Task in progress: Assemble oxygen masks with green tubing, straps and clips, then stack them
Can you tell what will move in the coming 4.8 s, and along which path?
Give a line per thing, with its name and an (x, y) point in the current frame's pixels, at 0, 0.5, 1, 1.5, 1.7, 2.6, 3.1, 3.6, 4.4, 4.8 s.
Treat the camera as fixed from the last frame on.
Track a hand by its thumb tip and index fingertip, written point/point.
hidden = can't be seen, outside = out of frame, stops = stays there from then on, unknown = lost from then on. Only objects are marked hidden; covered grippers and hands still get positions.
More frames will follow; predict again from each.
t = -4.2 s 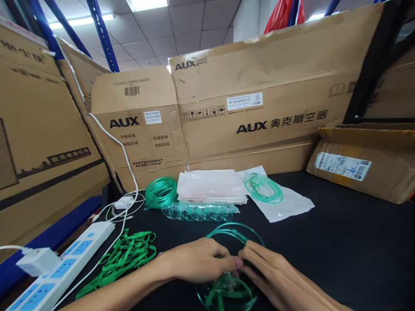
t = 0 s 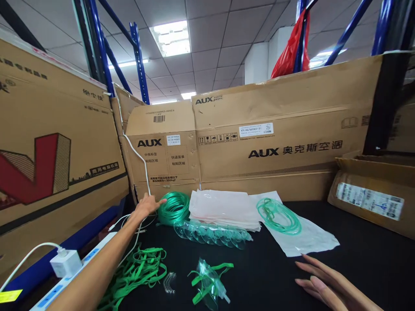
clear green oxygen mask: (211, 282) (215, 280) (239, 286) (242, 264) (255, 267) (265, 266) (273, 254) (269, 247) (265, 282) (260, 279)
green elastic strap: (209, 278) (209, 282) (231, 287) (234, 267) (232, 257) (232, 260) (227, 262) (227, 263) (221, 260) (143, 243)
left hand: (167, 195)/(162, 194) (205, 271)/(213, 261) (222, 259)/(226, 262) (233, 266)/(235, 270) (223, 256)/(225, 265) (228, 261)/(231, 258) (227, 267)/(230, 277) (231, 269)/(233, 280) (207, 255)/(209, 260) (141, 244)/(138, 242)

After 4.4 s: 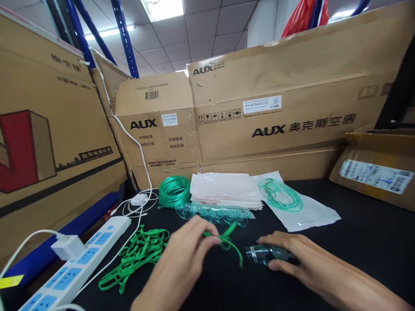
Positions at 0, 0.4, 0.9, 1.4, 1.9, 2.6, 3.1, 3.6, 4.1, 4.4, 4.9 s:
clear green oxygen mask: (266, 254) (262, 252) (244, 236) (239, 237) (242, 245) (246, 239) (246, 241) (249, 253) (244, 248) (244, 247) (243, 251)
green elastic strap: (227, 239) (145, 226) (151, 223) stops
metal nose clip: (253, 254) (250, 252) (230, 232) (227, 235) (231, 242) (236, 233) (236, 234) (239, 245) (231, 246) (231, 249) (202, 229)
left hand: (212, 235)/(214, 240) (143, 227)/(140, 225) (224, 234)/(226, 244) (225, 230)/(231, 238) (234, 238)/(236, 235) (234, 237)/(237, 241) (234, 238)/(238, 243) (240, 253)/(243, 236) (235, 257)/(237, 237) (234, 257)/(240, 236) (206, 237)/(208, 229)
right hand: (269, 260)/(258, 240) (266, 259)/(257, 241) (245, 247)/(236, 220) (238, 243)/(231, 219) (237, 240)/(227, 223) (237, 229)/(230, 220) (239, 235)/(227, 227) (239, 235)/(235, 236) (244, 260)/(236, 237) (243, 256)/(235, 235) (247, 264)/(238, 240)

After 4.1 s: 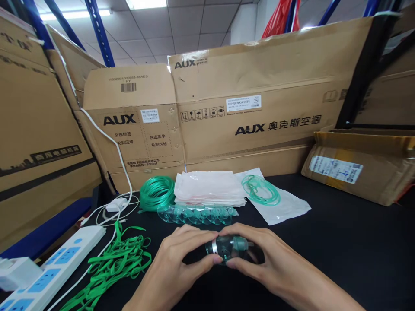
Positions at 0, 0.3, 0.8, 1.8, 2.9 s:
clear green oxygen mask: (228, 248) (228, 247) (227, 250) (250, 251) (226, 214)
metal nose clip: (215, 247) (215, 251) (185, 232) (156, 268) hidden
left hand: (219, 259)/(221, 237) (218, 259)/(224, 236) (189, 240)/(191, 232) (169, 265)/(176, 248) (219, 211)/(222, 206)
right hand: (228, 261)/(220, 237) (227, 256)/(219, 235) (231, 263)/(222, 239) (251, 254)/(245, 239) (236, 217)/(227, 205)

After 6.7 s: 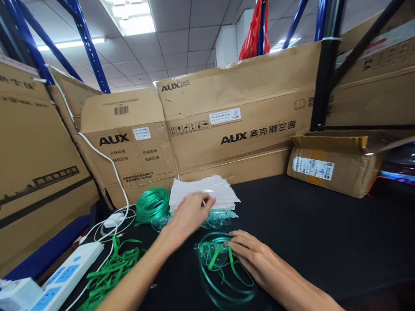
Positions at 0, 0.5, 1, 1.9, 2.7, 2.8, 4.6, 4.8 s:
coil of green tubing: (226, 270) (226, 272) (222, 257) (231, 263) (254, 286) (257, 276) (150, 200) (150, 200)
clear green oxygen mask: (213, 255) (216, 250) (215, 248) (181, 254) (175, 262) stops
green elastic strap: (224, 262) (222, 266) (224, 264) (201, 274) stops
left hand: (215, 199)/(213, 205) (204, 251)/(214, 243) (189, 249)/(202, 239) (189, 244)/(191, 251) outside/(249, 309) (259, 305)/(246, 294) (189, 207)/(192, 203) (190, 201)/(191, 204)

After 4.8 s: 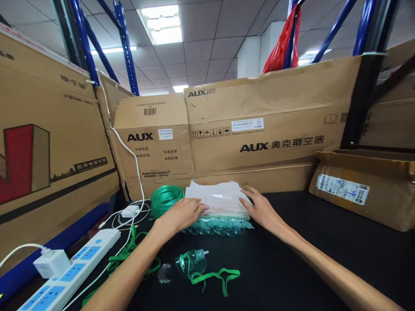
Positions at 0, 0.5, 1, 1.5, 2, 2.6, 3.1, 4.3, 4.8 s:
clear green oxygen mask: (192, 262) (204, 260) (231, 248) (231, 246) (248, 234) (251, 241) (268, 221) (247, 241) (222, 248)
green elastic strap: (216, 277) (211, 285) (223, 257) (220, 246) (231, 242) (230, 247) (221, 255) (136, 237) (140, 238)
left hand: (208, 204)/(207, 207) (196, 260)/(206, 246) (209, 243)/(214, 242) (227, 252)/(226, 260) (218, 247)/(223, 252) (217, 239)/(223, 242) (217, 245)/(221, 257) (132, 238)/(132, 230) (203, 230)/(210, 251)
right hand: (238, 197)/(237, 192) (208, 248)/(204, 242) (233, 241)/(226, 227) (225, 241)/(220, 230) (245, 224)/(242, 217) (249, 230)/(243, 222) (266, 216)/(263, 209) (246, 236)/(237, 226) (222, 255)/(211, 238)

